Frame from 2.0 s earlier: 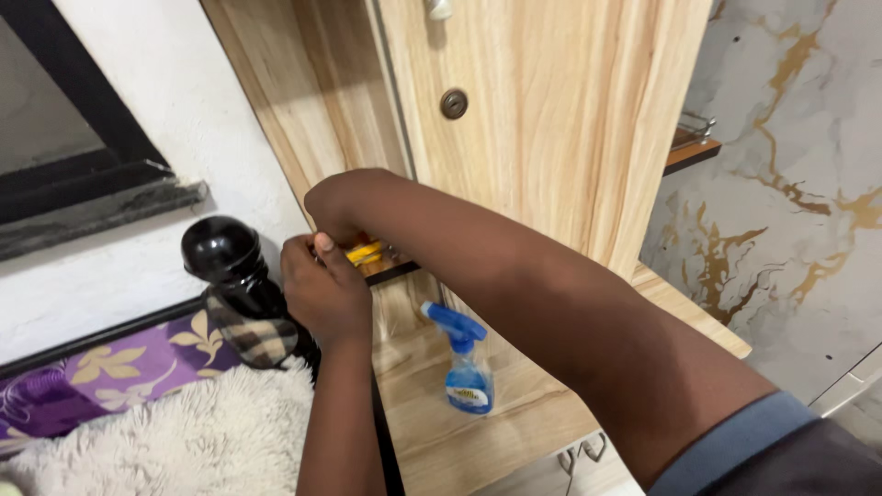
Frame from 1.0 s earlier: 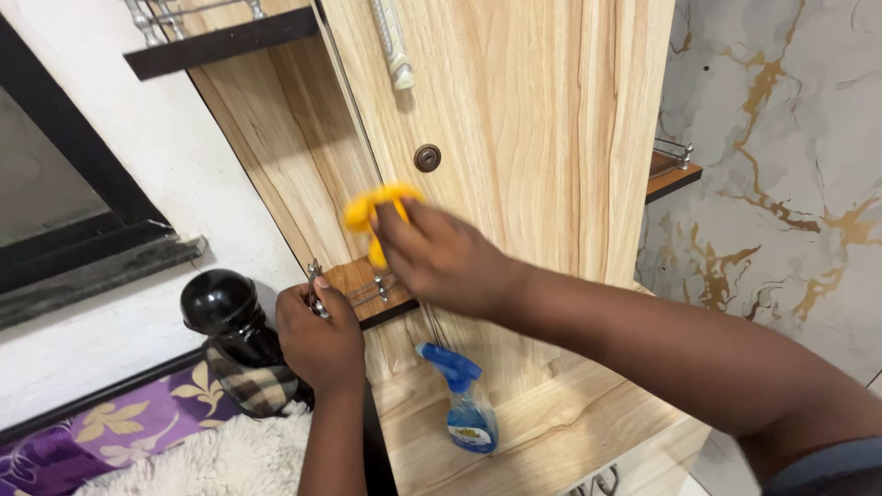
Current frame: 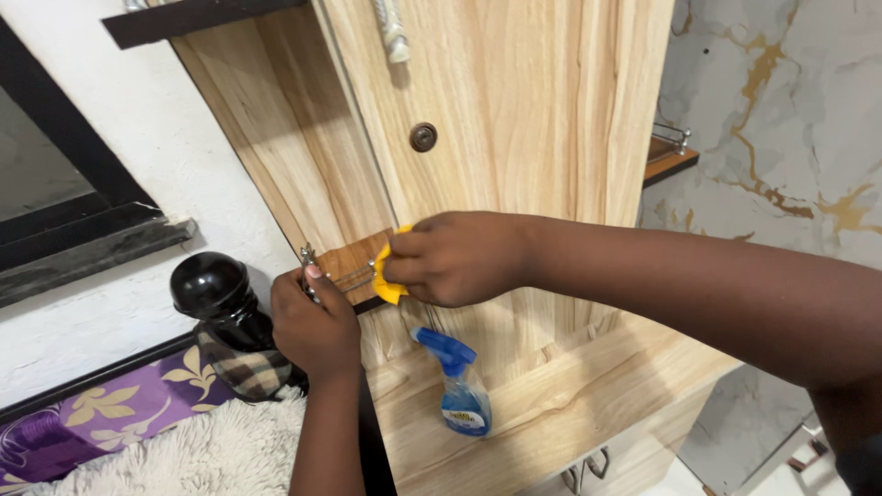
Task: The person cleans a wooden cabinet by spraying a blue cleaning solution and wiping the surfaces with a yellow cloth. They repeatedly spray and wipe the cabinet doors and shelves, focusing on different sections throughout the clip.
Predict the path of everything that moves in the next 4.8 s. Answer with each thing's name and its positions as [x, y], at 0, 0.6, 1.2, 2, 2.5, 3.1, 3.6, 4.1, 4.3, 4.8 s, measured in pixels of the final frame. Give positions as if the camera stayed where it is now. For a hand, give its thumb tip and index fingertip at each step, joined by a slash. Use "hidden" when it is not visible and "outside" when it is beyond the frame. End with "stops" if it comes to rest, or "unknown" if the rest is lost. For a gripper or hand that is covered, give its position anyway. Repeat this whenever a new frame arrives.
yellow cloth: [389, 270] [362, 269] [339, 270] [320, 161] [342, 168] [482, 133] [516, 110] [506, 122] [509, 117] [536, 84]
blue spray bottle: [462, 386] [462, 386] [462, 386] [462, 386] [462, 386] [462, 386] [454, 373] [595, 222] [623, 207] [648, 196]
left hand: [312, 266]/[307, 274] [313, 270]/[307, 275] [311, 268]/[303, 273] [309, 270]/[301, 273] [304, 270]/[296, 276] [502, 189]/[520, 112] [517, 164]/[543, 83] [520, 148]/[523, 87] [521, 145]/[525, 87] [583, 139]/[537, 35]
right hand: [412, 291]/[409, 275] [363, 256]/[360, 242] [317, 271]/[312, 259] [293, 156]/[288, 149] [362, 183]/[365, 164] [506, 178]/[505, 143] [429, 358]/[435, 333] [571, 190]/[579, 169] [628, 162]/[626, 123] [642, 159]/[622, 118]

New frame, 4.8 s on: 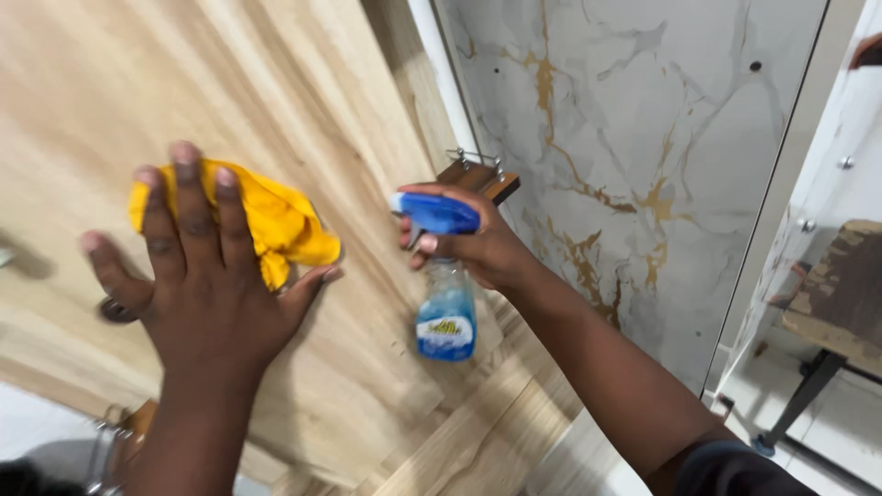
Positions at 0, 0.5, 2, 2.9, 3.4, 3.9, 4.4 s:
yellow cloth: [241, 220] [290, 174] [339, 82] [350, 97] [348, 90] [451, 236] [475, 265]
blue spray bottle: [444, 280] [491, 214] [577, 156] [565, 202] [551, 271] [548, 291] [535, 278]
left hand: [333, 255]/[221, 168] [372, 210]/[260, 148] [413, 129]/[307, 43] [405, 139]/[323, 56] [406, 129]/[323, 50] [467, 255]/[458, 200] [481, 277]/[475, 234]
right hand: [422, 245]/[403, 196] [463, 178]/[434, 143] [534, 119]/[530, 127] [526, 166]/[530, 169] [524, 254]/[522, 246] [517, 268]/[514, 264] [512, 280]/[519, 241]

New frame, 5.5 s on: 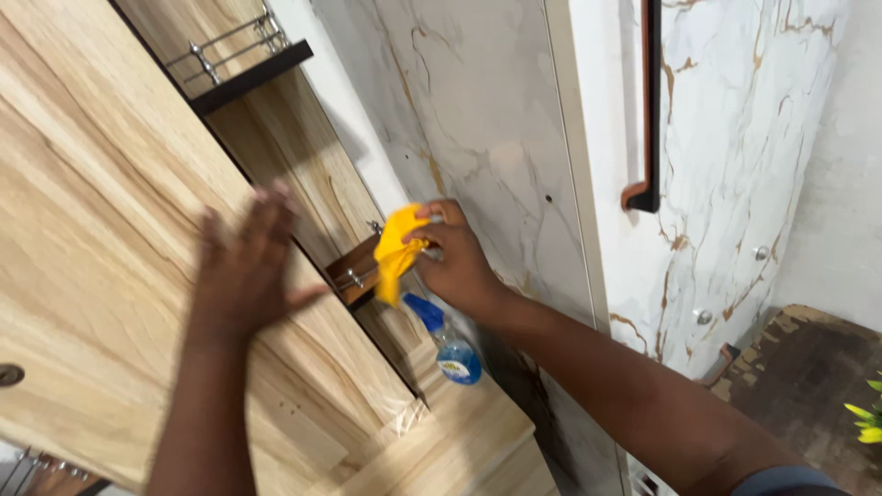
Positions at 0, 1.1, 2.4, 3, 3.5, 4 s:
yellow cloth: [400, 248] [246, 133] [295, 182] [332, 138] [281, 187] [333, 172]
left hand: [328, 291]/[290, 196] [320, 249]/[283, 190] [315, 245]/[281, 193] [310, 243]/[279, 190] [309, 233]/[277, 191] [304, 245]/[276, 195]
right hand: [420, 255]/[406, 242] [268, 156]/[239, 135] [297, 195]/[288, 189] [341, 141]/[343, 127] [285, 192]/[277, 182] [340, 177]/[332, 158]

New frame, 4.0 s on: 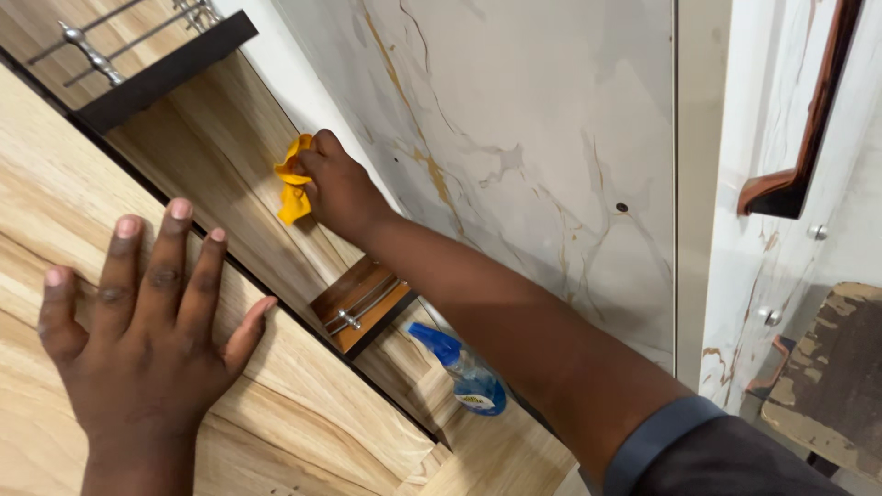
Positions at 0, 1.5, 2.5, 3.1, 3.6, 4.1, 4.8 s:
yellow cloth: [295, 179] [333, 223] hidden hidden [317, 260] [308, 295] [219, 226]
left hand: [258, 296]/[206, 230] [260, 283]/[205, 225] [251, 288]/[194, 220] [248, 286]/[191, 224] [240, 273]/[182, 210] [242, 284]/[191, 219] [241, 295]/[194, 225]
right hand: [304, 185]/[291, 162] [347, 216]/[336, 208] [303, 278]/[302, 280] [312, 258]/[313, 255] [330, 253]/[325, 240] [309, 295]/[306, 286] [223, 230]/[220, 221]

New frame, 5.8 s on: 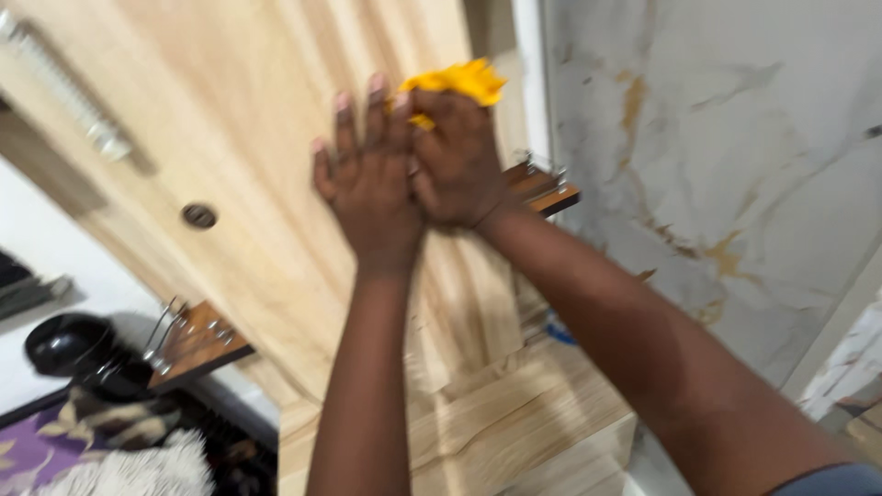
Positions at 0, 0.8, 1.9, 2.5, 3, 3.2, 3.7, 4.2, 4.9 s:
yellow cloth: [452, 91] [436, 112] [432, 110] [427, 134] [401, 190] [386, 286] outside outside outside
blue spray bottle: [558, 331] [558, 331] [558, 331] [558, 331] [558, 331] [558, 331] [558, 331] [558, 283] [568, 289]
left hand: [407, 146]/[401, 97] [404, 169]/[387, 141] [392, 189]/[375, 152] [395, 190]/[377, 164] [396, 251]/[356, 209] [364, 300]/[351, 292] outside outside outside
right hand: [408, 160]/[404, 116] [401, 191]/[397, 164] [402, 199]/[395, 151] [400, 210]/[390, 167] [392, 245]/[377, 234] [399, 331]/[379, 328] [524, 371]/[517, 358] [548, 322]/[603, 301] [544, 323]/[605, 295]

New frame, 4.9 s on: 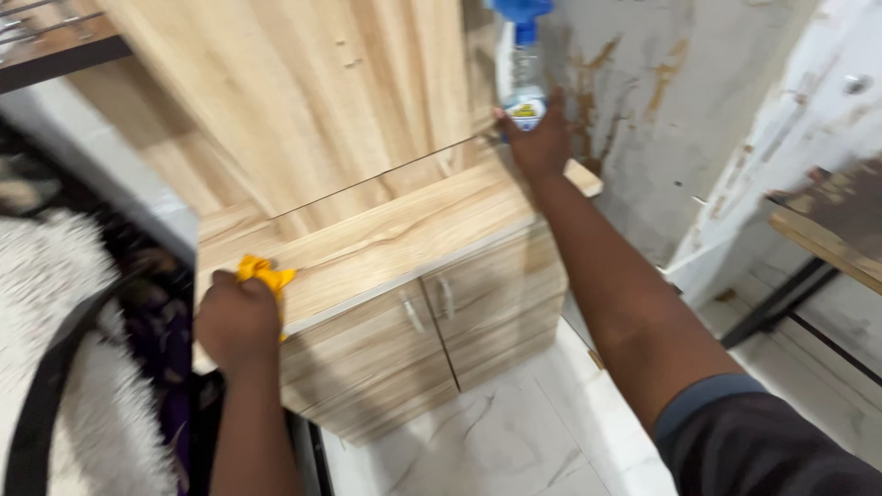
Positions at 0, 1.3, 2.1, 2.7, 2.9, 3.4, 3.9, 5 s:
yellow cloth: [265, 281] [266, 282] [252, 279] [257, 285] [253, 285] [243, 307] [215, 271] [231, 282]
blue spray bottle: [524, 76] [365, 185] [254, 224] [247, 232] [242, 232] [209, 238] [210, 240] [202, 229]
left hand: [246, 279]/[236, 291] [243, 278]/[240, 275] [253, 281]/[243, 252] [310, 289]/[241, 245] [305, 290]/[240, 244] [291, 298]/[256, 283] [288, 291]/[243, 281] [282, 288]/[234, 286]
right hand: [495, 116]/[562, 90] [360, 209]/[369, 175] [212, 202]/[222, 153] [210, 202]/[210, 153] [197, 201]/[201, 171] [153, 218]/[168, 156] [159, 211]/[183, 156] [156, 200]/[179, 192]

